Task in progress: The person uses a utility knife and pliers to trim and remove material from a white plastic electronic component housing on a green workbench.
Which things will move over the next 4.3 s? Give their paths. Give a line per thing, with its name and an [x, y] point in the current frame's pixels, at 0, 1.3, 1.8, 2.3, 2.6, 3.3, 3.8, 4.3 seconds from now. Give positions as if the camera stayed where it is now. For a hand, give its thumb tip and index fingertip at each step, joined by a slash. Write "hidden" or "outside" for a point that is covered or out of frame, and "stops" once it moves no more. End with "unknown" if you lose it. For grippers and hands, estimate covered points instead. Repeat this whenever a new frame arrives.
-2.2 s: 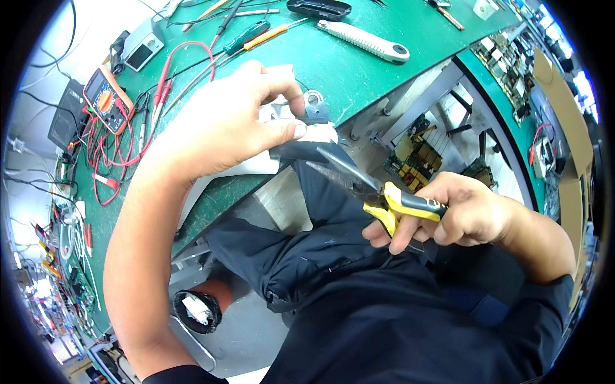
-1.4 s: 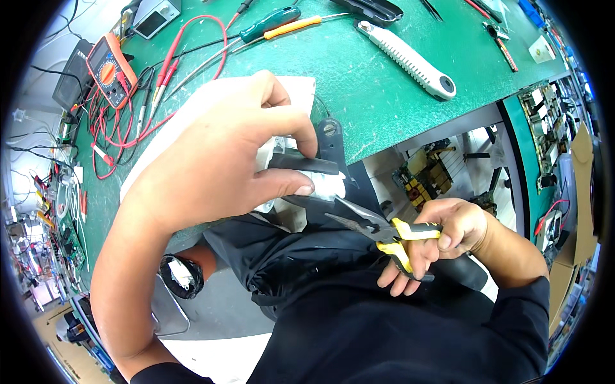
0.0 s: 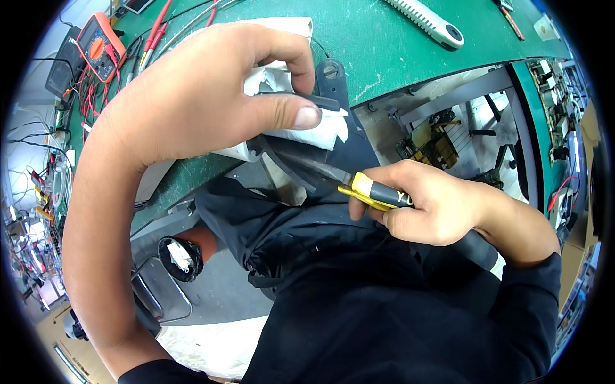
white charging plug housing with black cable stub: [259, 84] [222, 100] [194, 116] [174, 118] [158, 123] [135, 147] [124, 152] [115, 159]
yellow and black long-nose pliers: [354, 184] [337, 189] [325, 232] [342, 241] [363, 202] [287, 21] stops
white ribbed utility knife: [423, 17] [423, 17] [423, 17] [423, 17] [423, 17] outside outside [241, 176]
left hand: [297, 126]/[282, 90] [277, 61]/[256, 32] [266, 178]/[305, 178] [238, 188]/[261, 197] [189, 195]/[224, 185] [150, 213]/[178, 220] [147, 211]/[176, 212] [145, 215]/[175, 212]
right hand: [386, 222]/[365, 218] [367, 229]/[344, 216] [341, 268]/[330, 272] [375, 267]/[354, 273] [391, 241]/[371, 233] outside outside [268, 214]/[217, 180]

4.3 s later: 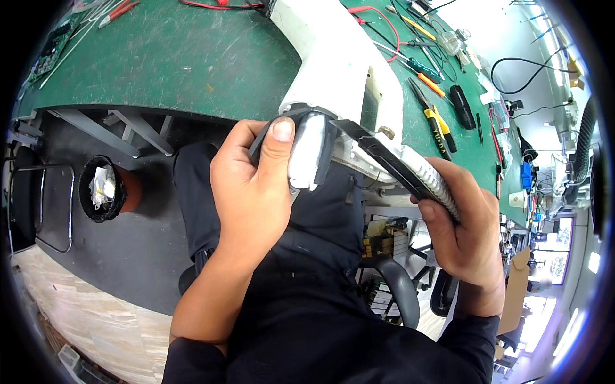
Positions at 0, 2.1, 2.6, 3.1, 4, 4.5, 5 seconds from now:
white charging plug housing with black cable stub: [336, 53] [335, 64] [334, 66] [335, 67] [338, 67] [340, 63] [336, 42]
white ribbed utility knife: [408, 171] [396, 153] [402, 154] [399, 149] [404, 155] [399, 159] [416, 157]
left hand: [284, 112]/[291, 141] [282, 111]/[289, 148] [286, 115]/[290, 153] [287, 117]/[292, 147] [309, 120]/[289, 149] [282, 107]/[302, 142] [291, 87]/[249, 118]
right hand: [426, 201]/[423, 164] [427, 196]/[420, 138] [432, 195]/[426, 147] [428, 190]/[422, 142] [429, 194]/[424, 145] [421, 194]/[418, 149] [430, 192]/[442, 153]

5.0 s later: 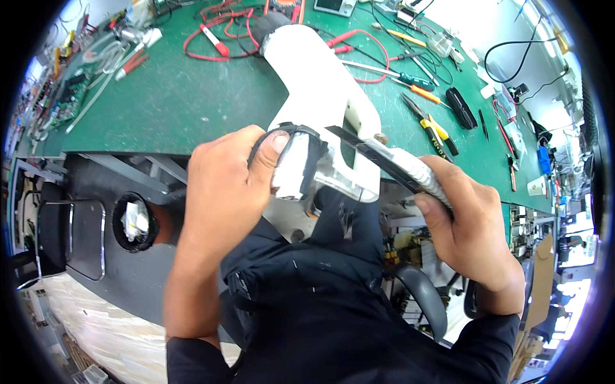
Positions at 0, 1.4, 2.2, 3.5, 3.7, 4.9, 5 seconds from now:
white charging plug housing with black cable stub: [315, 86] [361, 97] [328, 95] [332, 100] [328, 99] [326, 100] [333, 101]
white ribbed utility knife: [404, 170] [403, 187] [403, 185] [386, 215] [383, 164] [407, 193] [387, 222]
left hand: [284, 133]/[258, 159] [387, 173]/[385, 174] [289, 167]/[287, 172] [311, 182]/[302, 163] [319, 182]/[304, 158] [299, 191]/[292, 172] [302, 192]/[295, 173]
right hand: [419, 200]/[422, 163] [388, 219]/[407, 188] [395, 206]/[400, 181] [381, 234]/[394, 206] [373, 199]/[392, 165] [388, 223]/[406, 187] [382, 247]/[397, 212]

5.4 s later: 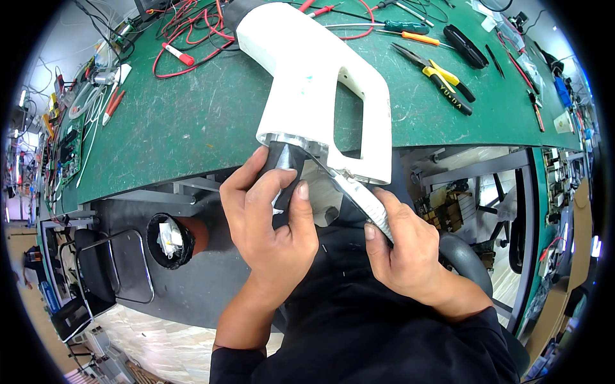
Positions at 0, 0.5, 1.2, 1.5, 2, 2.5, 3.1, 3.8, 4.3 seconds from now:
white ribbed utility knife: [363, 200] [380, 185] [392, 160] [394, 149] [393, 148] [390, 159] [388, 159] [380, 164] [383, 167]
left hand: [301, 186]/[288, 173] [298, 183]/[284, 170] [306, 178]/[302, 169] [308, 177]/[305, 171] [307, 176]/[306, 177] [306, 175]/[307, 168] [305, 173]/[311, 171] [297, 179]/[293, 163] [299, 174]/[306, 165]
right hand: [369, 225]/[379, 191] [401, 224]/[399, 169] [427, 188]/[406, 145] [432, 175]/[406, 132] [437, 177]/[410, 130] [439, 194]/[408, 134] [440, 203]/[414, 144] [435, 206]/[414, 148] [438, 208]/[415, 151]

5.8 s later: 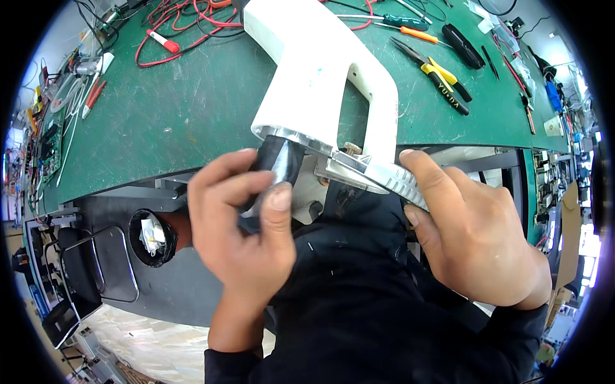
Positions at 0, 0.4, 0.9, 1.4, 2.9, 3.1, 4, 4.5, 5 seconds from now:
white charging plug housing with black cable stub: [312, 67] [313, 67] [310, 61] [313, 60] outside [259, 42] [255, 69] [264, 59] [260, 69]
white ribbed utility knife: [384, 176] [385, 176] [396, 171] [405, 213] [425, 161] [418, 167] [311, 178] [306, 174] [319, 164]
left hand: [285, 180]/[262, 171] [279, 146]/[260, 166] [259, 132]/[276, 161] [299, 168]/[277, 157] [185, 108]/[160, 128] [213, 153]/[170, 141] [229, 175]/[208, 161] [253, 167]/[227, 153] [268, 178]/[240, 169]
right hand: [428, 219]/[414, 160] [422, 214]/[412, 157] [415, 211]/[414, 150] [404, 241]/[412, 197] [421, 189]/[425, 156] [415, 194]/[418, 159] [324, 206]/[324, 155] [329, 206]/[318, 151] [319, 196]/[317, 154]

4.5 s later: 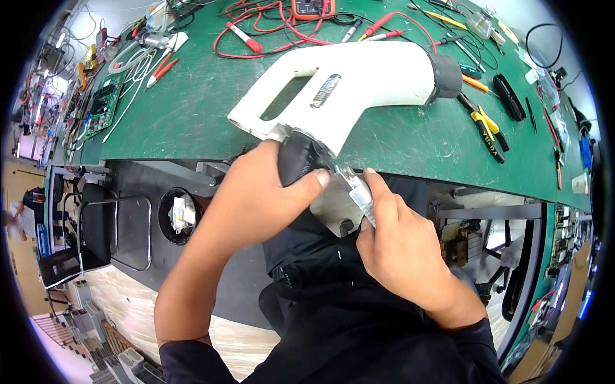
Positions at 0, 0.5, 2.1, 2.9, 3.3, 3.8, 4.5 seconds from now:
white ribbed utility knife: [357, 192] [369, 186] [354, 180] [352, 186] [348, 187] [352, 188] [347, 190]
left hand: [317, 177]/[290, 158] [326, 189]/[299, 175] [327, 188]/[301, 170] [319, 191]/[305, 164] [321, 191]/[304, 165] [318, 189]/[304, 162] [319, 192]/[301, 169]
right hand: [370, 224]/[372, 174] [364, 213]/[368, 177] [361, 205]/[367, 177] [352, 205]/[366, 188] [346, 208]/[361, 186] [357, 213]/[364, 180] [353, 213]/[363, 183]

